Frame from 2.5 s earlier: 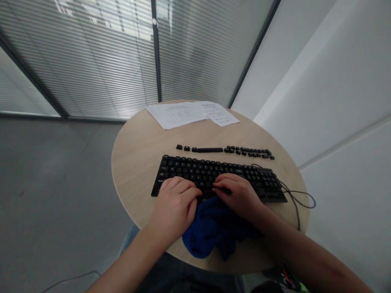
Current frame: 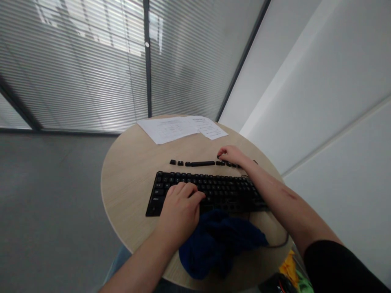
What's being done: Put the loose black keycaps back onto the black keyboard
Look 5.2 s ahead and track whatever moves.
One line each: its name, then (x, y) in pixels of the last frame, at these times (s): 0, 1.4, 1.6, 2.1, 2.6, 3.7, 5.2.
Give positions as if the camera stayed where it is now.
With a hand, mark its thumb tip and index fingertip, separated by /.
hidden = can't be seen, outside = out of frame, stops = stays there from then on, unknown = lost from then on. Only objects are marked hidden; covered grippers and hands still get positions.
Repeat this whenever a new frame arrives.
small black keycap: (219, 156) (218, 195) (219, 195) (217, 196) (218, 197) hidden hidden
small black keycap: (225, 160) (225, 160) (225, 160) (225, 160) (225, 160) (225, 160) (232, 182)
left hand: (195, 198)/(204, 199) (203, 202)/(216, 199) (204, 202)/(217, 198) (200, 199)/(213, 194) (197, 197)/(210, 190) (204, 201)/(217, 198) (201, 203)/(215, 200)
right hand: (221, 157)/(219, 156) (218, 200)/(206, 178) (220, 200)/(207, 178) (220, 202)/(211, 179) (221, 200)/(213, 177) (234, 180)/(227, 171) (232, 184)/(224, 173)

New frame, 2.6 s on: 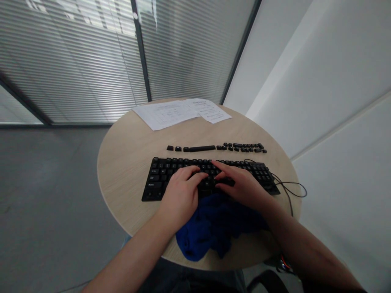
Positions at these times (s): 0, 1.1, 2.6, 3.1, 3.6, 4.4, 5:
small black keycap: (225, 144) (225, 144) (231, 166) (221, 179) (221, 180) (221, 181) (222, 186)
left hand: (192, 183)/(207, 175) (201, 187)/(215, 184) (197, 189)/(212, 186) (194, 185)/(206, 179) (195, 186)/(205, 179) (197, 186)/(205, 181) (200, 186)/(207, 181)
right hand: (219, 185)/(210, 162) (233, 165)/(226, 155) (231, 169)/(223, 158) (225, 185)/(214, 170) (225, 185)/(213, 168) (225, 184)/(212, 165) (224, 186)/(215, 165)

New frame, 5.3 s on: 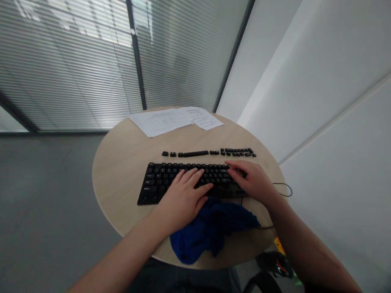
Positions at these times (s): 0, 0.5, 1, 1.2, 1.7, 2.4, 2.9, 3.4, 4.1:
small black keycap: (222, 150) (222, 150) (222, 150) (222, 148) (221, 147) (244, 125) (226, 174) (219, 183) (215, 184)
left hand: (204, 195)/(211, 185) (216, 181)/(222, 166) (209, 180)/(215, 165) (210, 179)/(214, 165) (214, 183)/(216, 164) (213, 183)/(216, 165) (211, 183)/(216, 165) (204, 185)/(214, 165) (203, 183)/(209, 165)
right hand: (230, 170)/(224, 164) (227, 131)/(224, 130) (223, 148)/(221, 147) (223, 149)/(221, 149) (221, 148)/(219, 148) (242, 125)/(235, 126) (227, 180)/(223, 172) (219, 190)/(214, 187) (217, 190)/(213, 188)

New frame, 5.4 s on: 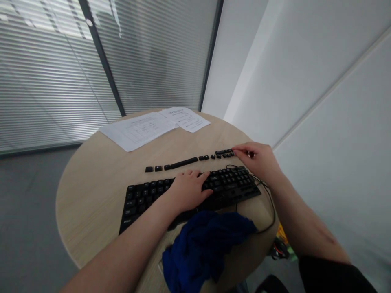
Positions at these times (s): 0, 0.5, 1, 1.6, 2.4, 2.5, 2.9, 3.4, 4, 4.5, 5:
small black keycap: (219, 152) (219, 152) (217, 151) (214, 149) (229, 181) (225, 185) (221, 192) (219, 193) (219, 195) (227, 184) (226, 192)
left hand: (212, 191)/(209, 172) (214, 190)/(210, 171) (214, 191)/(210, 171) (218, 193)/(219, 174) (203, 186)/(205, 179) (193, 185)/(194, 183) (188, 187)/(190, 184) (188, 196)/(193, 190) (188, 197)/(193, 190) (197, 198)/(202, 189) (217, 208)/(219, 199)
right hand: (235, 153)/(231, 152) (222, 149)/(221, 148) (221, 152)/(218, 148) (218, 151)/(216, 150) (230, 183)/(225, 178) (227, 187)/(222, 184) (226, 196)/(219, 194) (225, 197)/(220, 196) (223, 197)/(223, 201) (230, 187)/(227, 189) (227, 194)/(234, 200)

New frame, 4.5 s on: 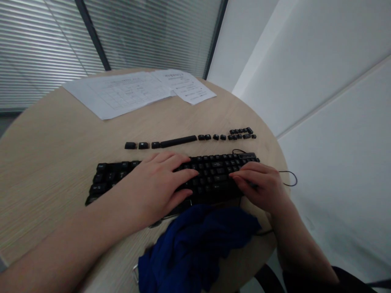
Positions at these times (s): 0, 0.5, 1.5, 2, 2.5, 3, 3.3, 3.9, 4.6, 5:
small black keycap: (233, 177) (227, 186) hidden hidden hidden hidden hidden hidden hidden hidden
small black keycap: (232, 132) (232, 132) (232, 132) (230, 130) (250, 157) (272, 170) (263, 176) (257, 180) (243, 183) (244, 182)
left hand: (189, 190)/(197, 178) (214, 203)/(218, 192) (213, 210)/(217, 188) (216, 212)/(217, 189) (214, 209)/(216, 188) (195, 174)/(199, 151) (195, 179)/(202, 152) (195, 179)/(200, 155) (195, 182)/(199, 160) (195, 182)/(199, 160)
right hand: (234, 180)/(229, 181) (228, 186)/(236, 194) (234, 129)/(233, 127) (231, 132)/(228, 129) (249, 159)/(244, 153) (267, 170)/(268, 160) (257, 177)/(257, 172) (254, 180)/(250, 176) (242, 183)/(238, 180) (243, 182)/(239, 179)

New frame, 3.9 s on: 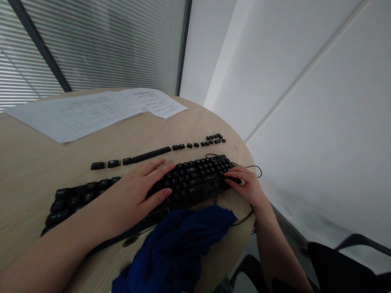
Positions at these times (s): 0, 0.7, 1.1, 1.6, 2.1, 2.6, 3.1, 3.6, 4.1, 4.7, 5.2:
small black keycap: (227, 177) (213, 182) (214, 181) (213, 182) (210, 184) hidden hidden hidden hidden hidden hidden
small black keycap: (208, 138) (208, 138) (208, 138) (208, 138) (208, 138) (208, 138) (208, 138) (208, 138) (207, 137) (230, 165) (224, 176)
left hand: (169, 187)/(174, 164) (170, 191)/(174, 170) (170, 191)/(174, 170) (170, 192)/(175, 170) (171, 192)/(175, 172) (169, 191)/(175, 173) (169, 197)/(177, 181) (166, 191)/(174, 177) (167, 191)/(175, 177) (167, 192)/(175, 178) (168, 189)/(174, 176)
right hand: (227, 179)/(224, 176) (217, 184)/(213, 181) (217, 183)/(214, 181) (218, 184)/(213, 181) (218, 185)/(212, 184) (232, 179)/(224, 177) (221, 190)/(214, 185) (214, 137)/(210, 135) (209, 139)/(206, 137) (231, 167)/(226, 161) (226, 179)/(222, 173)

